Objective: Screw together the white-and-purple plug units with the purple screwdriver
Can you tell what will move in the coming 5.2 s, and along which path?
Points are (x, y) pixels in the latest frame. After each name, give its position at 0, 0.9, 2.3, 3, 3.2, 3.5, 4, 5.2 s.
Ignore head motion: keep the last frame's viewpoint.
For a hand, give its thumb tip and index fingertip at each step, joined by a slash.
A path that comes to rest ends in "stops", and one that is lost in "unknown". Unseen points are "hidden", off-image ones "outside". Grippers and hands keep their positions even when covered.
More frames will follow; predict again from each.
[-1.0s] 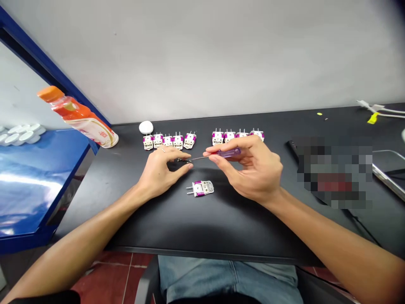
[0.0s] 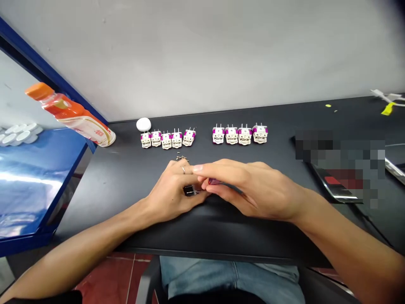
right hand: (212, 187)/(186, 174) (210, 190)/(198, 179) (213, 185)/(194, 169) (212, 190)/(194, 168) (212, 186)/(189, 172) (210, 189)/(193, 171) (211, 188)/(195, 173) (210, 189)/(190, 181)

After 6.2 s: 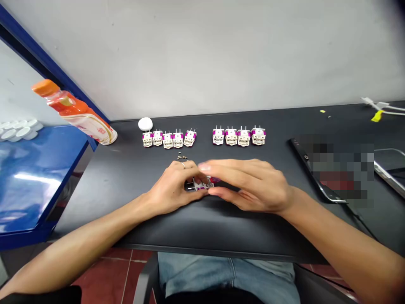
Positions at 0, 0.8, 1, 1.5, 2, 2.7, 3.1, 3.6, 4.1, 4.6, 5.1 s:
purple screwdriver: (213, 179) (255, 159) (289, 134) (293, 127) (300, 112) (200, 139) (211, 143) (220, 169) (213, 178) (216, 182) (217, 178)
white-and-purple plug unit: (202, 184) (212, 182) (212, 178) (204, 138) stops
white-and-purple plug unit: (218, 136) (218, 136) (218, 136) (218, 136) (220, 151) (206, 194) stops
left hand: (205, 187)/(206, 184) (204, 182)/(213, 176) (214, 191)/(211, 167) (205, 143)/(207, 129) (219, 160)/(220, 146) (207, 205)/(194, 190) (190, 168)/(191, 159) (205, 178)/(203, 185) (209, 189)/(203, 193) (206, 199)/(203, 193) (206, 198)/(203, 190)
right hand: (212, 185)/(198, 173) (227, 163)/(244, 138) (257, 138)/(313, 100) (271, 128)/(308, 93) (284, 112)/(299, 89) (189, 146)/(192, 139) (205, 145)/(209, 134) (215, 174)/(201, 160) (211, 183)/(188, 173) (206, 184)/(195, 170) (208, 183)/(197, 168)

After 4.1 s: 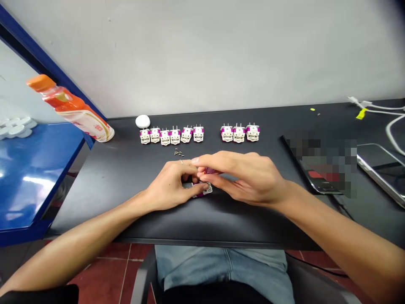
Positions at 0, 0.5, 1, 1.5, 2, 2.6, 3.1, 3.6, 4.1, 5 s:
left hand: (205, 184)/(200, 188) (203, 194)/(199, 188) stops
right hand: (207, 177)/(185, 165) (202, 178)/(192, 163) (204, 176)/(194, 161) (204, 178)/(191, 161) (206, 178)/(191, 157) (204, 177)/(191, 161) (205, 175)/(191, 156) (206, 177)/(190, 155) (207, 180)/(188, 164) (205, 182)/(190, 162)

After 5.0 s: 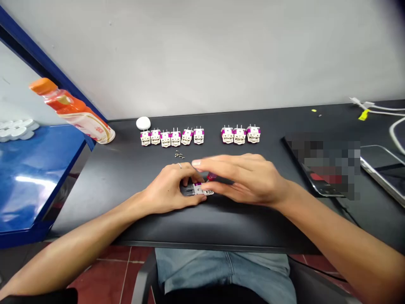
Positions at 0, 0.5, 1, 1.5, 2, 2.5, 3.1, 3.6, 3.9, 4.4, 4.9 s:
purple screwdriver: (211, 177) (215, 175) (209, 175) (189, 143) (212, 145) (223, 167) (219, 164) (214, 179) (222, 180) (242, 193) (239, 194)
white-and-purple plug unit: (203, 188) (204, 188) (203, 188) (201, 183) (201, 183) (204, 185) (204, 180) (201, 180) (202, 180) (205, 185) (204, 185)
left hand: (204, 194)/(200, 187) (204, 194)/(200, 187) (206, 195)/(198, 182) (169, 150)/(173, 144) (194, 167)/(195, 163) (206, 180)/(209, 184) (208, 182)/(209, 187) (204, 189)/(201, 181) (200, 185)/(203, 176) (203, 188)/(208, 178) (203, 187)/(207, 178)
right hand: (206, 184)/(191, 164) (208, 177)/(198, 166) (203, 174)/(195, 167) (181, 147)/(180, 142) (202, 151)/(203, 138) (225, 170)/(196, 149) (218, 171)/(198, 161) (217, 177)/(220, 176) (231, 184)/(238, 189) (239, 199)/(237, 186) (237, 202)/(241, 198)

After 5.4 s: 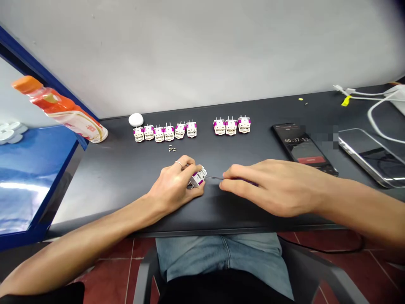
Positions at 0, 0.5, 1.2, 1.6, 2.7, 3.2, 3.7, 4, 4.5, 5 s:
purple screwdriver: (227, 179) (223, 175) (228, 171) (228, 175) (220, 174) (219, 178) (216, 173) (212, 179) (216, 181) (229, 175)
right hand: (228, 185)/(217, 183) (227, 181)/(211, 179) (235, 172)/(229, 176) (235, 181)/(230, 186) (227, 181)/(212, 184) (223, 185)/(221, 179) (224, 186)/(217, 182) (220, 182)/(221, 184) (230, 190)/(215, 189) (224, 179)/(226, 175)

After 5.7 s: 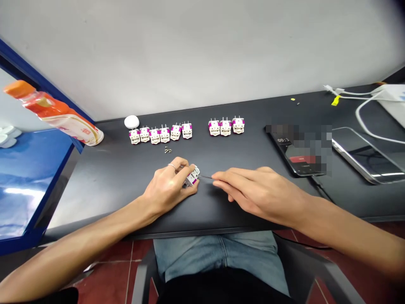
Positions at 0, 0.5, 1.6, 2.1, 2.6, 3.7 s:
purple screwdriver: (214, 178) (275, 155) (204, 144) (187, 147) (192, 147) (168, 164)
white-and-purple plug unit: (192, 176) (202, 131) (203, 130) (203, 130) (203, 130) hidden
white-and-purple plug unit: (214, 127) (214, 127) (178, 179) stops
left hand: (192, 178)/(194, 170) (198, 131)/(210, 127) (192, 183)/(178, 170) (155, 150)/(158, 145) (172, 155)/(171, 148) (181, 173)/(177, 177)
right hand: (219, 183)/(214, 182) (277, 153)/(269, 154) (207, 148)/(202, 146) (189, 152)/(186, 150) (195, 152)/(190, 149) (183, 164)/(187, 168)

